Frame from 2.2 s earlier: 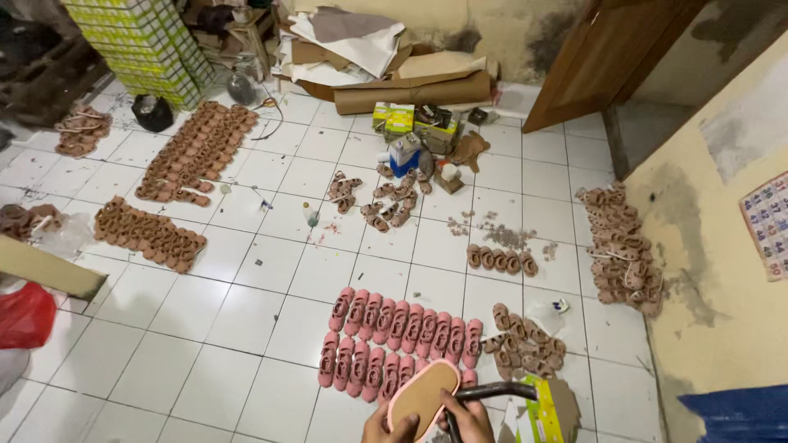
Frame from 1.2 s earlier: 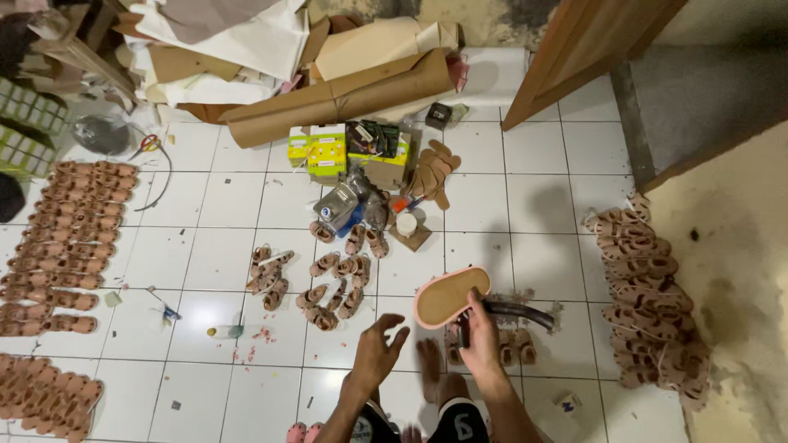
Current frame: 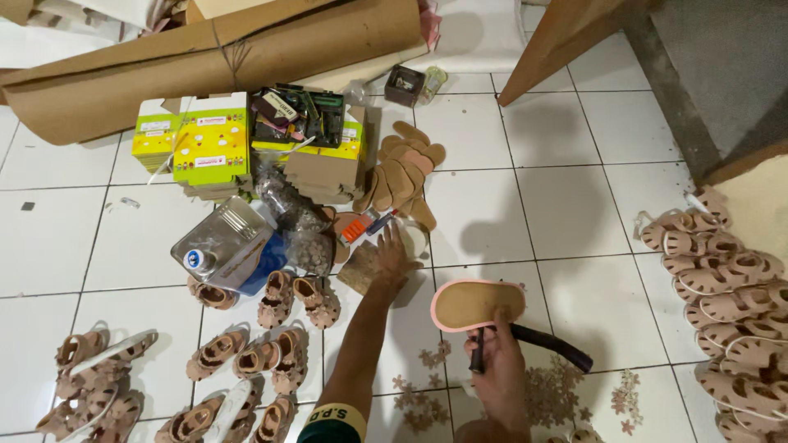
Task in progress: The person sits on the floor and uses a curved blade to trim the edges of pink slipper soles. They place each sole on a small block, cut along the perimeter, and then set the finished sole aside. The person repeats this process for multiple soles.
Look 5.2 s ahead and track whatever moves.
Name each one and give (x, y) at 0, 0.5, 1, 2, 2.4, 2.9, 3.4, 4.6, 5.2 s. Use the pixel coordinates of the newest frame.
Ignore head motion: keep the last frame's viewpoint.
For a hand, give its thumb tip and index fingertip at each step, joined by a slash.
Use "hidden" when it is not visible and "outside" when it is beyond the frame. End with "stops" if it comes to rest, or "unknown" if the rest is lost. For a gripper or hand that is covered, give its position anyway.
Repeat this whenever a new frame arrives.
pink slipper sole with tan insole: (478, 304) (446, 305) outside hidden hidden hidden hidden outside outside
curved blade with dark handle: (539, 338) (511, 332) outside hidden hidden hidden hidden outside hidden
small wooden block: (367, 266) (383, 291) outside hidden hidden hidden hidden outside outside
left hand: (426, 267)/(394, 216) (370, 326)/(362, 266) outside unknown
right hand: (506, 312)/(490, 316) (470, 306)/(460, 309) outside unknown

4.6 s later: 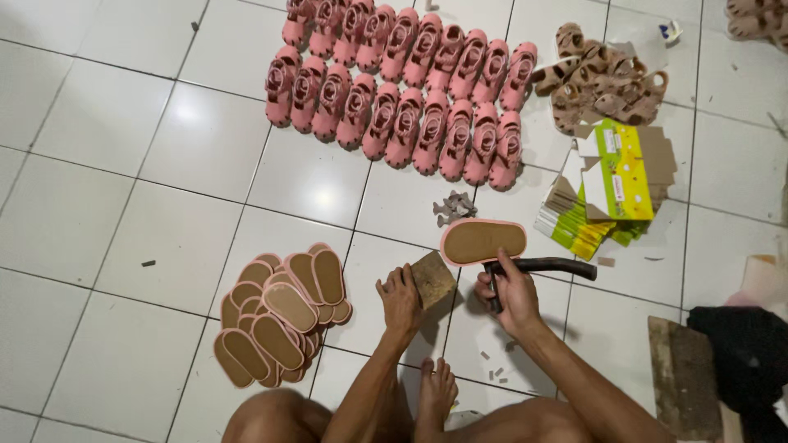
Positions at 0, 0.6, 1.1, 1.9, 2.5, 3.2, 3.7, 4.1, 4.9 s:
pink slipper sole with tan insole: (483, 241) (539, 324) (577, 387) (460, 337) (450, 327) (459, 316) (474, 337) (448, 335) (425, 351)
curved blade with dark handle: (545, 265) (625, 356) (668, 438) (479, 346) (468, 354) (434, 340) (523, 384) (496, 397) (483, 357)
small wooden block: (428, 281) (431, 363) (444, 428) (425, 378) (411, 382) (396, 355) (436, 406) (434, 436) (434, 436)
left hand: (425, 296)/(406, 249) (424, 323)/(408, 282) (452, 319)/(435, 292) (394, 322)/(406, 314) (397, 341)/(399, 308) (397, 337)/(374, 298) (432, 356)/(414, 337) (438, 346)/(442, 347) (422, 348)/(421, 334)
right hand: (501, 245)/(483, 261) (565, 338)/(561, 341) (613, 401)/(605, 392) (462, 327)/(455, 313) (447, 337)/(447, 334) (439, 335)/(454, 327) (493, 354)/(491, 349) (469, 375)/(463, 360) (456, 356)/(467, 338)

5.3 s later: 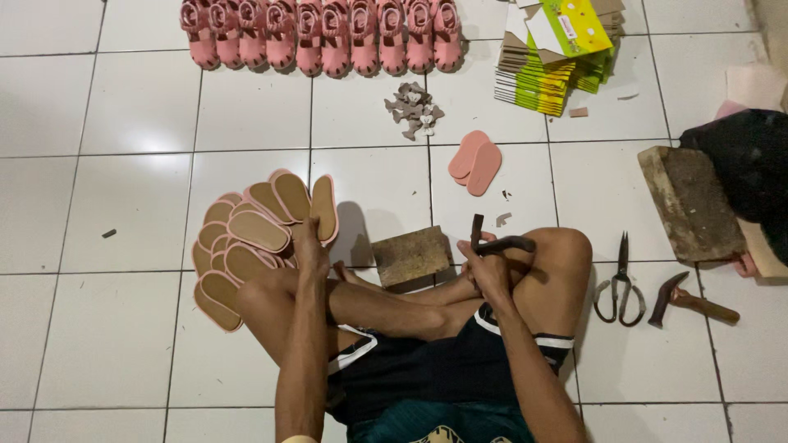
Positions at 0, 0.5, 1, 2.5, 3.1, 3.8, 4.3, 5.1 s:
pink slipper sole with tan insole: (324, 209) (358, 234) (365, 233) (387, 221) (363, 226) (418, 231) (424, 241) (428, 242)
curved blade with dark handle: (497, 245) (481, 240) (462, 238) (488, 238) (429, 231) (475, 229) (496, 219) (447, 176)
small wooden block: (411, 257) (406, 226) (407, 230) (428, 226) (417, 264) stops
left hand: (307, 213)/(319, 209) (342, 236)/(353, 234) (352, 235)/(364, 233) (383, 222)/(373, 228) (354, 227)/(363, 233) (413, 230)/(412, 222) (415, 234)/(415, 230) (421, 231)/(421, 228)
right hand: (460, 242)/(468, 237) (448, 214)/(452, 218) (437, 221)/(450, 222) (459, 213)/(466, 212) (406, 227)/(407, 210) (445, 222)/(449, 226) (460, 227)/(462, 234) (437, 215)/(468, 164)

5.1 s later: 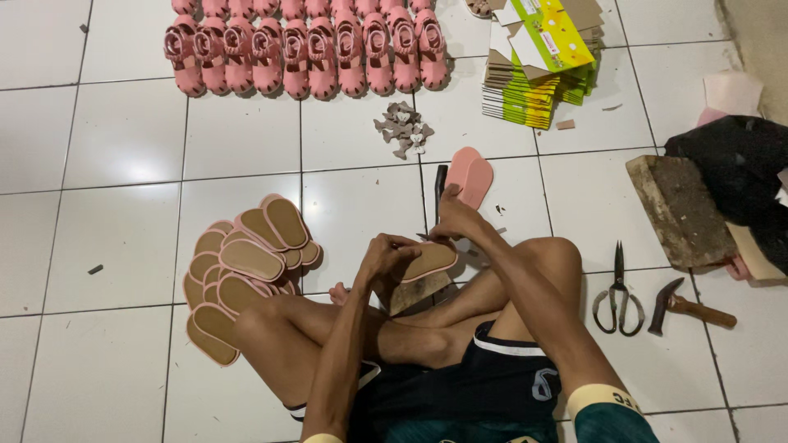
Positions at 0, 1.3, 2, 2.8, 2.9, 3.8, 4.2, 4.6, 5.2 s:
curved blade with dark handle: (440, 194) (444, 221) (455, 219) (447, 226) (452, 228) (453, 218) stops
right hand: (431, 233)/(459, 181) (430, 258)/(458, 218) (441, 256)/(471, 215) (433, 263)/(458, 220) (437, 264)/(463, 221) (440, 255)/(466, 209) (444, 252)/(468, 202) stops

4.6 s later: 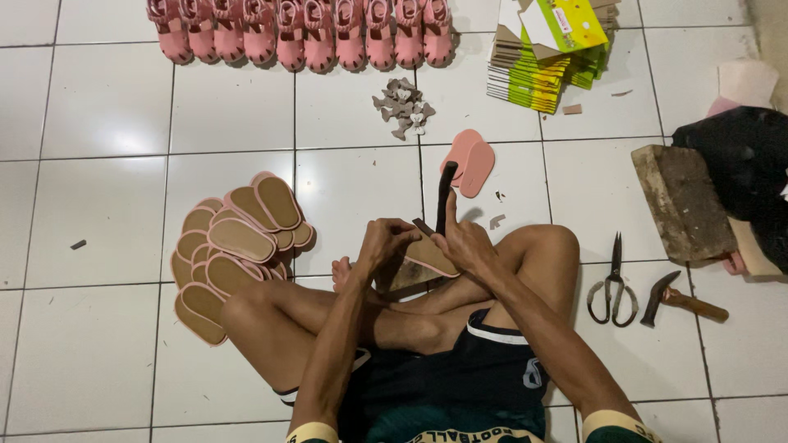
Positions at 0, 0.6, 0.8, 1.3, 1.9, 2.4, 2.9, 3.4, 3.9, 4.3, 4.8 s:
pink slipper sole with tan insole: (428, 253) (429, 257) (429, 258) (430, 259) (432, 257) (431, 256) (432, 259) (425, 262) (438, 304) (422, 262) (426, 259)
curved blade with dark handle: (443, 198) (449, 200) (445, 200) (456, 199) (450, 196) (466, 198) (469, 207) (503, 244) (514, 256) (488, 224) (460, 201)
left hand: (418, 234)/(415, 229) (418, 241)/(409, 230) (417, 241)/(411, 233) (420, 239)/(411, 226) (420, 236)/(414, 226) (421, 242)/(417, 219) (422, 239)/(422, 230) (427, 274)/(433, 259) (442, 286)/(432, 266) (431, 245)/(429, 234) (417, 236)/(411, 228)
right hand: (436, 238)/(457, 189) (437, 238)/(463, 187) (433, 239)/(457, 191) (439, 233)/(469, 185) (438, 231)/(465, 180) (445, 233)/(486, 195) (442, 236)/(487, 199) (466, 277)/(495, 242) (454, 276)/(480, 264) (451, 249)/(474, 226) (439, 235)/(470, 198)

